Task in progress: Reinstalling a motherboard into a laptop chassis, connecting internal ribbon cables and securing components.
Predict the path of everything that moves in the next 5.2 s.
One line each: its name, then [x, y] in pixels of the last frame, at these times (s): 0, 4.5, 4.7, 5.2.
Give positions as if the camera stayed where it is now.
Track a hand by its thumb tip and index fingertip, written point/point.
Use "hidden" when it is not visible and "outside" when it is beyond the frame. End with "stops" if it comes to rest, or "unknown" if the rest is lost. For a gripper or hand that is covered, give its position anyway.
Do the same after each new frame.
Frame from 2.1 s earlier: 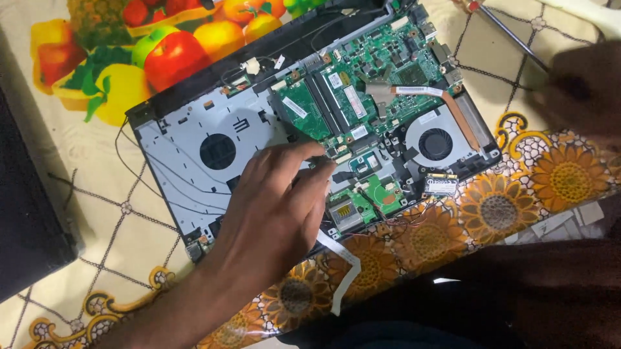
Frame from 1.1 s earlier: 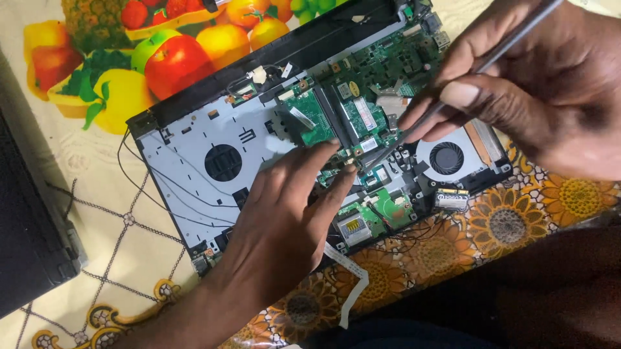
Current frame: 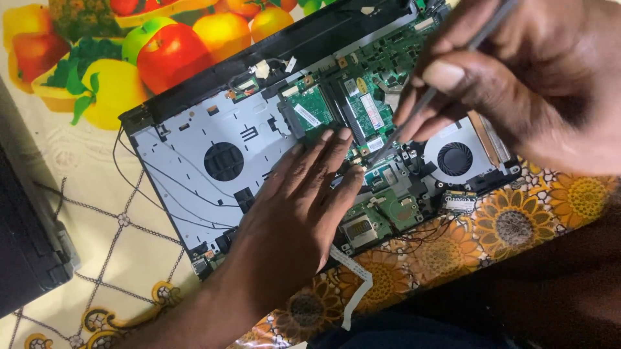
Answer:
white flat ribbon cable: [366, 277] [323, 227] [320, 221] [368, 220]
left hand: [329, 209]/[356, 174] [345, 281]/[361, 268] [354, 274]/[353, 268] [352, 290]/[348, 286]

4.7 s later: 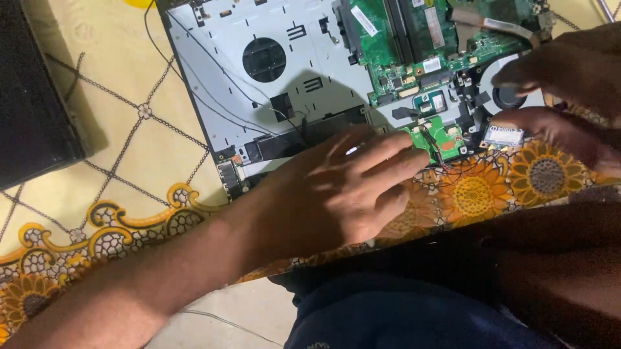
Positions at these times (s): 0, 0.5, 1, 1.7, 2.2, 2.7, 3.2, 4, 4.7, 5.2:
white flat ribbon cable: [351, 151] [408, 151] [403, 144] [386, 80] [402, 81] [400, 88] [404, 103] [413, 113] [418, 120] [421, 153]
left hand: [387, 199]/[389, 191] [386, 212]/[385, 206] [392, 138]/[401, 126] [351, 83]/[369, 64] [354, 84]/[384, 68] [353, 87]/[386, 79] [377, 109]/[394, 96] [397, 101]/[420, 84] [406, 130]/[415, 99] [373, 177]/[372, 168]
right hand: [492, 121]/[493, 88] [488, 182]/[450, 145] [497, 134]/[467, 104] [498, 53]/[468, 46] [441, 92]/[408, 59] [450, 91]/[386, 87] [423, 118]/[396, 118] [418, 122]/[422, 109] [426, 110]/[419, 105] [437, 115]/[443, 111]

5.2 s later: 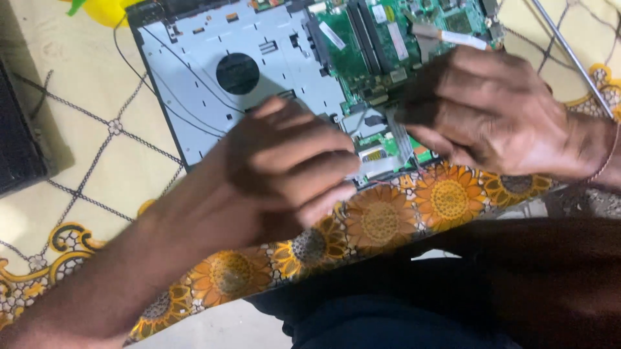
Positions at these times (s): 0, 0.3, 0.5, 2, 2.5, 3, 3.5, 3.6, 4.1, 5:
white flat ribbon cable: [396, 157] [398, 156] [399, 147] [385, 194] [385, 194] [383, 194] [386, 145] [378, 147] [375, 156] [373, 186]
left hand: [351, 182]/[349, 172] [349, 187]/[361, 163] [338, 190]/[361, 164] [359, 118]/[337, 156] [358, 103]/[320, 163] [359, 131]/[351, 132] [361, 133]/[349, 113] [364, 132]/[350, 118] [368, 141]/[356, 136] [364, 151]/[361, 132]
right hand: [409, 121]/[414, 117] [419, 129]/[412, 130] [418, 132]/[406, 120] [401, 159]/[382, 160] [394, 160]/[384, 164] [430, 178]/[381, 162] [401, 123]/[386, 122] [387, 130]/[379, 121] [376, 175]/[374, 145] [389, 117]/[373, 135]

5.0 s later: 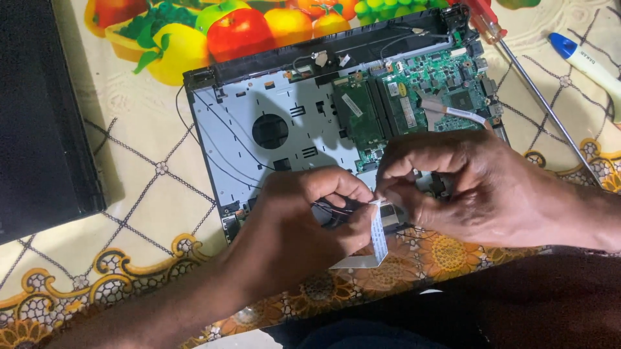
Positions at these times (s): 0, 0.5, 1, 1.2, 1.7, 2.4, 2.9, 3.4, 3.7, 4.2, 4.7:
white flat ribbon cable: [378, 248] [377, 255] [374, 244] [356, 245] [349, 242] [351, 245] [362, 242] [379, 192] [391, 194] [412, 193] [417, 195]
left hand: [373, 218]/[371, 202] [373, 225]/[375, 209] [364, 204]/[364, 201] [365, 206]/[360, 205] [372, 210]/[375, 212] [371, 210]/[373, 213] [368, 202]/[371, 198] [377, 168]/[378, 167] [387, 160]/[391, 153] [410, 144]/[411, 147] [395, 143]/[400, 146]
right hand: [395, 189]/[381, 204] [410, 197]/[388, 213] [439, 341]/[489, 345] [432, 309]/[448, 300] [412, 225]/[385, 194] [402, 213]/[384, 194] [413, 172]/[394, 166] [412, 190]/[407, 174] [420, 185]/[410, 169] [431, 170]/[428, 162] [421, 187]/[417, 170]

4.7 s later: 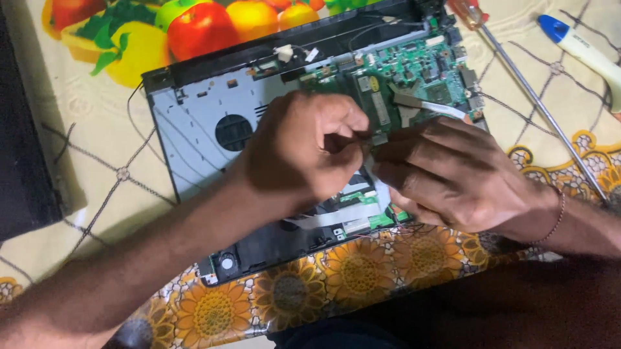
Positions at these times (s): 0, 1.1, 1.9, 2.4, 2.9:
white flat ribbon cable: [381, 200] [372, 209] [360, 210] stops
left hand: [356, 144]/[361, 148] [344, 159]/[353, 152] [308, 194]/[298, 213] stops
right hand: [388, 191]/[384, 172] [386, 192]/[384, 171] [357, 188]/[355, 179] [356, 192]/[346, 178] [360, 199]/[346, 176]

